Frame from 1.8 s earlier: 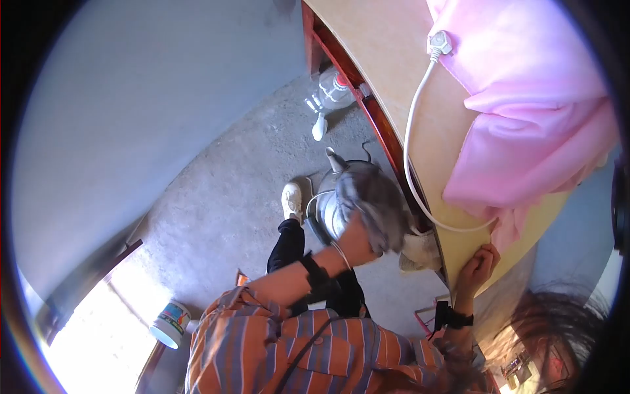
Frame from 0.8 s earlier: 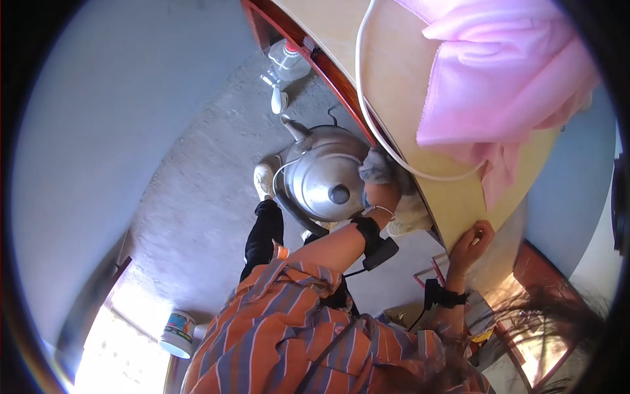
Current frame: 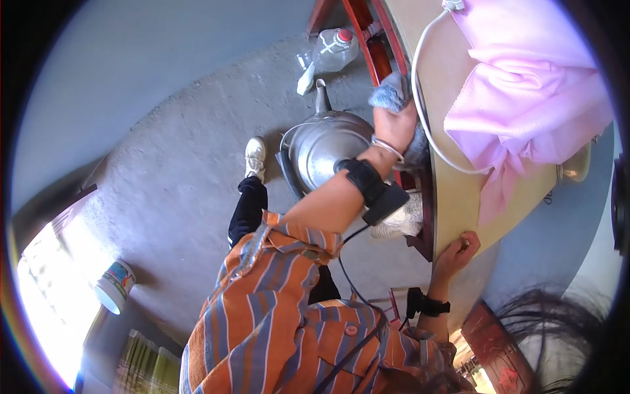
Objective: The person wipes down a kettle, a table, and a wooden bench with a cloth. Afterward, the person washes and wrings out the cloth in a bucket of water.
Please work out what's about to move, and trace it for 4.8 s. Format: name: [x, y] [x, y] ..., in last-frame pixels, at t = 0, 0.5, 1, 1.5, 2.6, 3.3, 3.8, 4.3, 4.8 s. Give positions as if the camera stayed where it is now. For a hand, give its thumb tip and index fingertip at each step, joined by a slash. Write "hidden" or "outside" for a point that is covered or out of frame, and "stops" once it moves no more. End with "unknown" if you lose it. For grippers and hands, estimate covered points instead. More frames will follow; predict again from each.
gray cleaning cloth: [398, 106] [407, 208] [406, 250] [310, 126] outside [396, 149] [383, 176] [405, 245] [401, 264]
left hand: [417, 95]/[414, 85] [407, 206]/[408, 189] [411, 260]/[412, 235] [321, 151]/[332, 131] outside/[351, 13] [404, 170]/[397, 162] [406, 186]/[398, 174] [422, 262]/[410, 258] [404, 291]/[407, 271]
right hand: [461, 239]/[464, 231] [461, 241]/[464, 233] [415, 271]/[410, 252] [326, 146]/[352, 99] [456, 71]/[463, 51] [462, 78]/[466, 55] [497, 142]/[508, 120] [452, 280]/[457, 270] [408, 298]/[405, 280]

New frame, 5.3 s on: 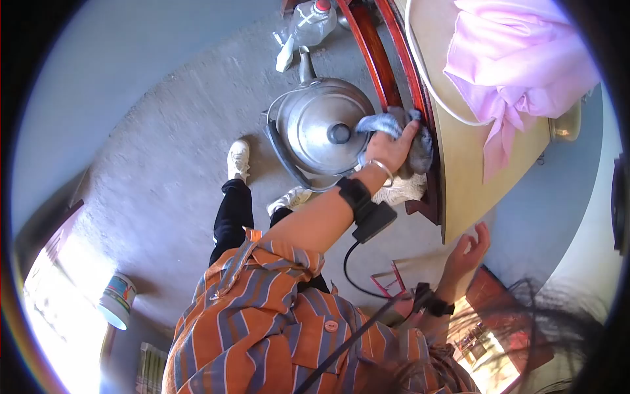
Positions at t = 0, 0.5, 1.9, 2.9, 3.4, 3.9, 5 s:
gray cleaning cloth: [406, 135] [405, 126] [385, 229] [376, 132] [359, 161] [318, 91] [325, 83]
left hand: [415, 125]/[396, 130] [422, 145]/[419, 137] [389, 234]/[397, 229] [333, 151]/[338, 107] unknown
right hand: [466, 233]/[479, 222] [464, 219]/[469, 207] [467, 246]/[465, 238] [366, 154]/[384, 133] [356, 190]/[359, 166] [332, 95]/[334, 75] [319, 131]/[321, 109]

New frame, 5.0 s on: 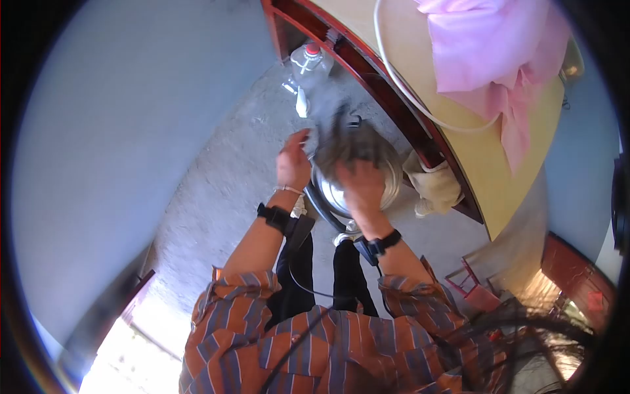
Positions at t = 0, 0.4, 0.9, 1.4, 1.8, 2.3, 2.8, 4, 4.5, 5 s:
gray cleaning cloth: [343, 136] [322, 167] [348, 171] [347, 168] [336, 163] [334, 158] [330, 183] [391, 157] [374, 138] [380, 134]
large metal kettle: [359, 177] [359, 177] [359, 177] [359, 177] [359, 177] [359, 177] [359, 177] [348, 185] [361, 173] [362, 167]
cream towel: [434, 185] [434, 185] [450, 195] [439, 198] [416, 171] stops
left hand: [303, 148]/[313, 131] [384, 188]/[387, 163] [430, 200]/[427, 173] [447, 178]/[449, 166] [421, 191]/[424, 181] [386, 188]/[378, 161] [382, 203]/[380, 159] [322, 205]/[316, 201] [329, 199]/[322, 199] [335, 191]/[314, 176]
right hand: [353, 179]/[348, 161] [331, 189]/[333, 175] [340, 202]/[342, 188] [342, 201]/[341, 188] [342, 187]/[342, 177] [353, 191]/[348, 183] [362, 225]/[357, 217] [406, 187]/[405, 164] [397, 162]/[395, 139] [399, 158]/[398, 137]

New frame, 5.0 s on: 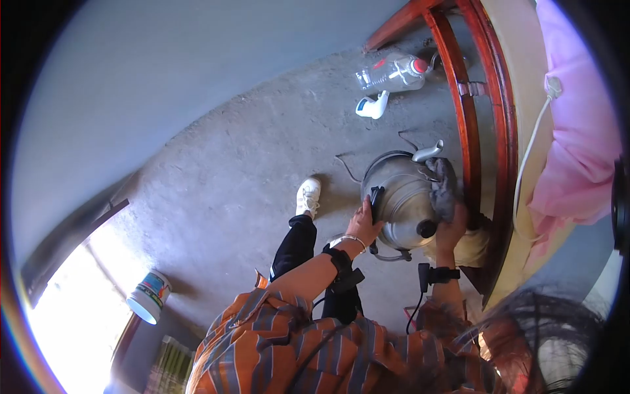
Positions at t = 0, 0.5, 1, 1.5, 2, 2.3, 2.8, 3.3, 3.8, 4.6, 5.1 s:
gray cleaning cloth: [444, 188] [449, 201] [375, 220] [348, 225] [417, 154] [353, 168] [400, 271] [322, 188] [243, 192] [220, 190] [229, 189]
large metal kettle: [406, 202] [405, 199] [419, 196] [421, 202] [419, 212] [411, 200] [406, 201] [408, 203] [400, 244] [411, 285] [409, 273]
left hand: [382, 220]/[366, 194] [379, 225]/[368, 205] [360, 239]/[366, 226] [332, 223]/[325, 195] [402, 160]/[400, 152] [354, 176]/[352, 175] [395, 262]/[401, 258] [315, 198]/[320, 190] [236, 197]/[240, 188] [206, 190]/[213, 185] [213, 190]/[220, 185]
right hand: [448, 218]/[458, 200] [446, 237]/[456, 224] [412, 246]/[415, 223] [394, 262]/[398, 258] [412, 260]/[419, 261] [420, 266]/[424, 268] [425, 264]/[428, 265] [423, 262]/[427, 265] [428, 300]/[434, 303] [429, 315]/[433, 315] [418, 310]/[425, 309]

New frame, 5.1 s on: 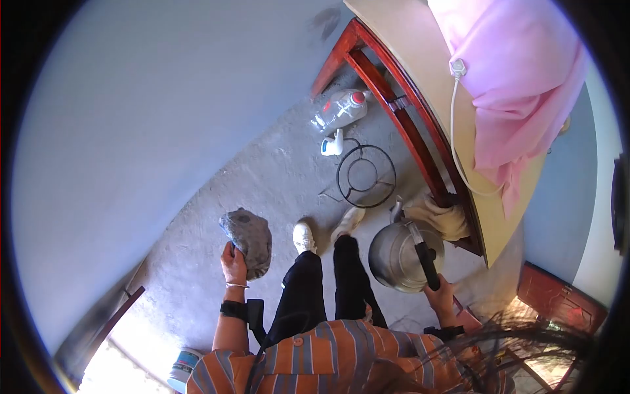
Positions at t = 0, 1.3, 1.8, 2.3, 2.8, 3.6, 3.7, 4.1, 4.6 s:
gray cleaning cloth: [248, 241] [266, 281] [276, 281] [292, 278] [303, 271] [335, 196] [341, 192] [392, 169] [394, 169]
large metal kettle: [406, 256] [381, 179] [373, 181] [370, 187] [392, 218] [391, 257] [387, 264] [382, 266] [387, 256]
black wire ring stand: [365, 175] [365, 175] [365, 175] [365, 175] [365, 175] [366, 171] [370, 169] [404, 159] [409, 161]
left hand: [236, 244]/[240, 240] [253, 286]/[256, 284] [266, 286]/[268, 281] [278, 283]/[283, 281] [294, 274]/[296, 275] [333, 181]/[335, 186] [340, 177]/[340, 181] [393, 153]/[395, 150] [416, 152]/[418, 151]
right hand: [427, 282]/[432, 279] [377, 221]/[384, 219] [368, 223]/[374, 217] [376, 237]/[383, 233] [392, 273]/[397, 265] [373, 300]/[379, 297] [369, 303]/[375, 300] [364, 305]/[370, 303] [359, 293]/[365, 291]

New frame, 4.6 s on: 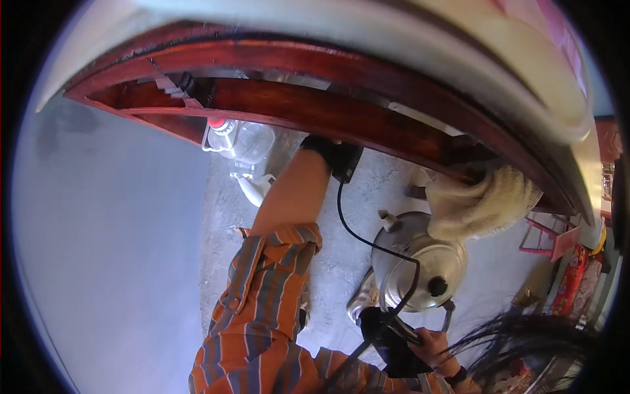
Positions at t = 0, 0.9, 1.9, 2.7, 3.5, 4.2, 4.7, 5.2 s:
gray cleaning cloth: [322, 143] [321, 141] [296, 183] [300, 185] [333, 160] [342, 123] [334, 146] [326, 151]
large metal kettle: [419, 262] [413, 192] [419, 52] [342, 61] [339, 65] [335, 42] [337, 54] [339, 57]
black wire ring stand: [327, 118] [334, 102] [327, 119] stops
left hand: [329, 94]/[336, 93] [317, 130]/[313, 121] [294, 164]/[288, 159] [301, 168]/[295, 164] [335, 150]/[322, 148] [339, 110]/[331, 110] [335, 146]/[322, 138] [329, 151]/[316, 145]
right hand: [411, 341]/[418, 334] [420, 258]/[432, 249] [457, 115]/[441, 104] [401, 83]/[409, 77] [395, 93]/[399, 70] [401, 148]/[405, 125] [395, 82]/[405, 63] [396, 88]/[406, 74]

